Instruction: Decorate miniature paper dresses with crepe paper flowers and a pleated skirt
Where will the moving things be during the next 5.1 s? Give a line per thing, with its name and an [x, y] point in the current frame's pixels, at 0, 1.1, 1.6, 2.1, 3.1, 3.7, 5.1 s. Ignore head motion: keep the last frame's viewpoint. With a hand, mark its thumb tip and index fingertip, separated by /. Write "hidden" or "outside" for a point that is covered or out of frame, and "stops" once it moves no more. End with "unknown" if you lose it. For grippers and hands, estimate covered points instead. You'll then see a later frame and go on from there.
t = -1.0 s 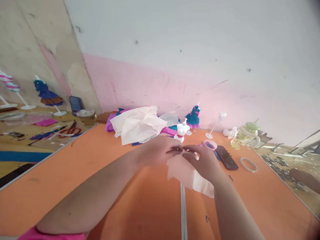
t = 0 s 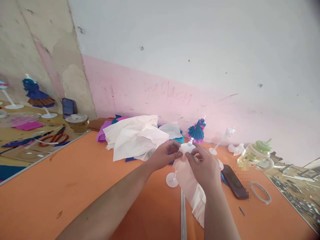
pale peach crepe paper strip: [191, 187] [191, 193] [192, 194] [192, 193] [193, 194] [195, 192] [195, 181]
right hand: [190, 154]/[192, 158] [188, 160]/[188, 164] [190, 160]/[191, 164] [187, 158]/[193, 167] [190, 164]/[192, 168] [192, 163]/[195, 169] unknown

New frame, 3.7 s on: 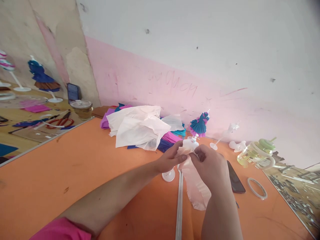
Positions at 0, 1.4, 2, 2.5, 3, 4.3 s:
pale peach crepe paper strip: [194, 181] [194, 172] [192, 175] [190, 173] [194, 178] [203, 206]
white miniature mannequin with red band: [185, 151] [184, 149] [185, 151] [186, 151] [186, 151] [187, 157]
left hand: [187, 157]/[190, 145] [184, 150]/[184, 147] [184, 153]/[186, 147] [185, 154]/[188, 146] [186, 156]/[190, 147] [183, 164]/[194, 144]

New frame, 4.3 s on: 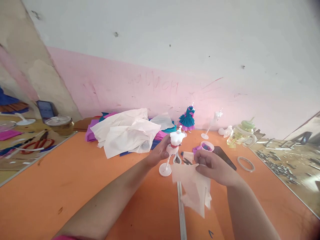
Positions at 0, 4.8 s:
pale peach crepe paper strip: [193, 185] [156, 213]
small thread snips: [187, 161] [220, 164]
left hand: [170, 154]/[180, 135] [147, 213]/[157, 209]
right hand: [199, 168]/[199, 166] [217, 163]/[218, 160]

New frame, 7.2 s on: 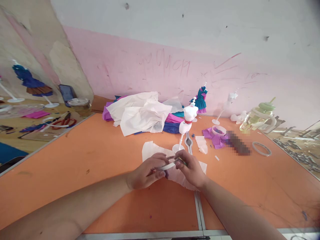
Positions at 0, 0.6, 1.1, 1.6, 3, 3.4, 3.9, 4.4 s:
thin white tape roll: [168, 164] [170, 163] [169, 161] [166, 159] [167, 155] [165, 155] [161, 150] [161, 159]
small thread snips: [181, 161] [182, 151] [185, 151] [185, 152] [182, 159] [184, 158] [189, 161] [181, 170]
left hand: [165, 173]/[168, 177] [165, 165]/[168, 167] [160, 168]/[170, 163] [165, 168]/[170, 166] [164, 168]/[170, 168] [163, 168]/[170, 166] [162, 157]/[159, 159] [161, 170]/[163, 169]
right hand: [175, 161]/[176, 161] [179, 152]/[177, 162] [180, 154]/[177, 160] [179, 155]/[177, 148] [171, 164]/[176, 158] [172, 163]/[178, 159] [180, 161]/[185, 163] [176, 171]/[166, 171]

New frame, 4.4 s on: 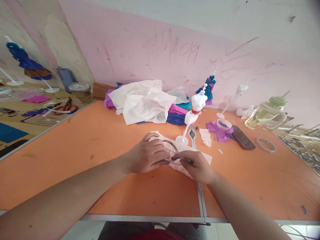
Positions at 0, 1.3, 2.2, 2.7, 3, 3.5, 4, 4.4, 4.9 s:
thin white tape roll: [166, 148] [156, 137] [161, 127] [151, 118] [150, 119] [151, 120] [150, 119] [152, 120] [154, 122]
small thread snips: [187, 160] [181, 153] [183, 152] [176, 156] [171, 158] [170, 164] stops
left hand: [167, 160]/[169, 158] [169, 145]/[171, 141] [166, 141]/[165, 136] [156, 130]/[157, 129] [156, 131]/[156, 129] [157, 132]/[157, 131] [157, 132]/[156, 131] [159, 133]/[159, 132] [160, 135]/[160, 132]
right hand: [182, 161]/[171, 161] [173, 160]/[178, 158] [171, 161]/[178, 159] unknown

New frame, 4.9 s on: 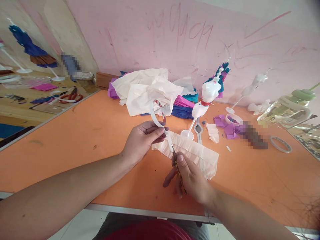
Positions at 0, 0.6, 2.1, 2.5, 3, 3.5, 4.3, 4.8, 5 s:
thin white tape roll: [158, 113] [157, 113] [148, 107] [150, 109] [155, 112] [154, 112] [157, 114] stops
left hand: [165, 128]/[165, 125] [165, 128]/[165, 125] [158, 122]/[157, 119] [159, 124]/[159, 120] [162, 126]/[162, 123] [161, 126]/[161, 122] [164, 128]/[164, 124] [165, 130]/[165, 126] [166, 131]/[165, 127]

